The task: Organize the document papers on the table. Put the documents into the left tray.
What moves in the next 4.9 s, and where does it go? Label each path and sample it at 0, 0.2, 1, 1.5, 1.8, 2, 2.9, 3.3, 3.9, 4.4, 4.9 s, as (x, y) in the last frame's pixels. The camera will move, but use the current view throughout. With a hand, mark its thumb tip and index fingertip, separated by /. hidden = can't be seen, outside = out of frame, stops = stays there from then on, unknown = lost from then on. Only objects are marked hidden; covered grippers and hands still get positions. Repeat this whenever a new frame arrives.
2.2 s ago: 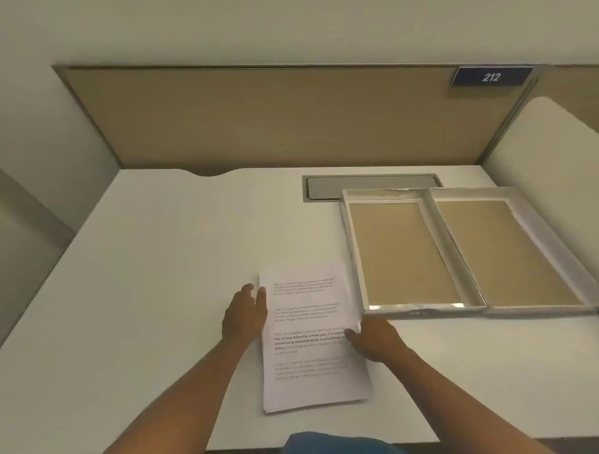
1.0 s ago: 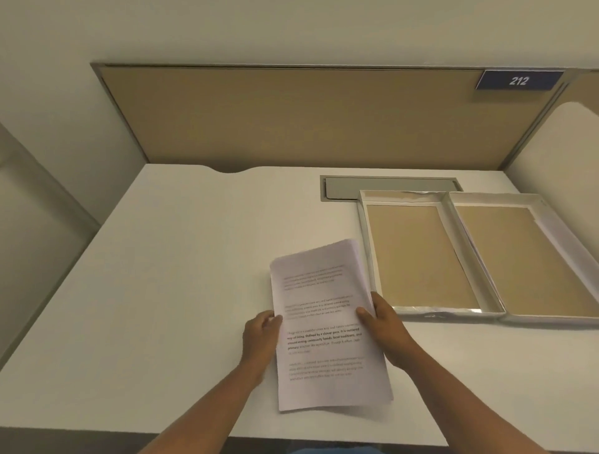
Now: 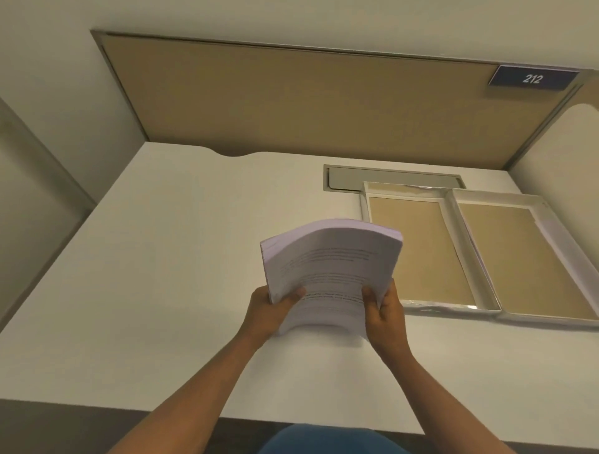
stack of printed white papers: (331, 279) (335, 291) (328, 274) (368, 252) (412, 242) (423, 237) (419, 244) stops
left hand: (305, 290)/(303, 282) (303, 311)/(299, 309) (304, 314)/(303, 307) (350, 290)/(347, 276) (401, 275)/(397, 262) (414, 268)/(409, 256) (413, 290)/(381, 262) (397, 294)/(381, 258) (389, 292)/(382, 260) (387, 290)/(380, 265) (403, 232)/(379, 209)
right hand: (365, 285)/(367, 268) (363, 309)/(363, 296) (353, 307)/(361, 291) (398, 283)/(401, 277) (443, 267)/(443, 262) (456, 259)/(453, 257) (454, 273)/(465, 275) (453, 299)/(467, 258) (458, 295)/(470, 257) (454, 300)/(463, 281) (448, 236)/(456, 239)

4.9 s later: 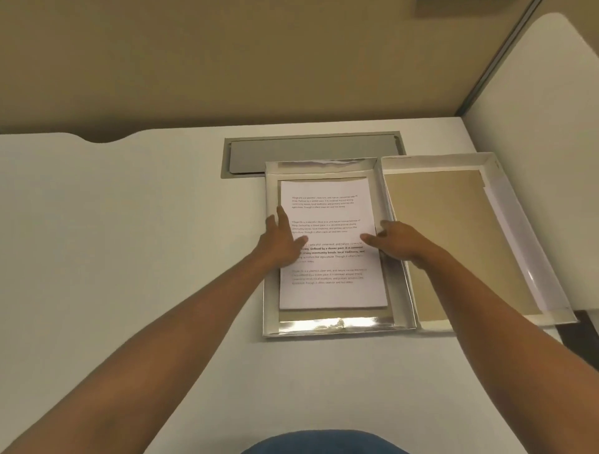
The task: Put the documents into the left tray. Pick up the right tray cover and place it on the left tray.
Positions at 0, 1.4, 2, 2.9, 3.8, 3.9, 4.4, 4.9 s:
stack of printed white papers: (329, 240) (327, 231) (338, 327) stops
white tray cover with floral patches: (462, 236) (462, 236) (462, 238) (462, 209) (360, 179) (349, 196) (327, 218) (328, 213)
left hand: (305, 234)/(278, 204) (287, 189)/(281, 184) (319, 203)/(304, 179) (331, 208)/(319, 187) (259, 212)/(294, 221) (258, 223)/(283, 241) (268, 237)/(269, 251) (282, 236)/(276, 234)
right hand: (360, 234)/(378, 230) (370, 183)/(370, 182) (400, 238)/(414, 255) (470, 192)/(469, 212) (465, 155)/(443, 159) (442, 187)/(428, 201) (400, 257)/(409, 249) (402, 244)/(406, 242)

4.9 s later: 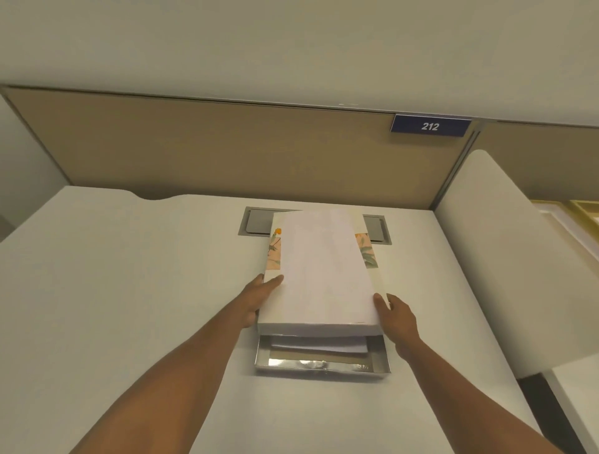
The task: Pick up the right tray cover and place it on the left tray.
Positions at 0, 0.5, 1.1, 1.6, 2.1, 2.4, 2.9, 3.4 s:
white tray cover with floral patches: (321, 267) (320, 257) (323, 253) (321, 273) (321, 289) (321, 291) (319, 294) (319, 297)
left hand: (282, 276)/(277, 277) (276, 281)/(262, 267) (276, 276)/(267, 260) (268, 303)/(262, 287) (266, 328)/(257, 320) (265, 338)/(261, 349) (267, 357)/(262, 363) (274, 332)/(259, 302)
right hand: (377, 293)/(383, 296) (379, 283)/(385, 286) (384, 285)/(385, 288) (377, 307)/(383, 305) (379, 333)/(379, 333) (381, 337)/(380, 354) (381, 343)/(381, 345) (373, 340)/(378, 319)

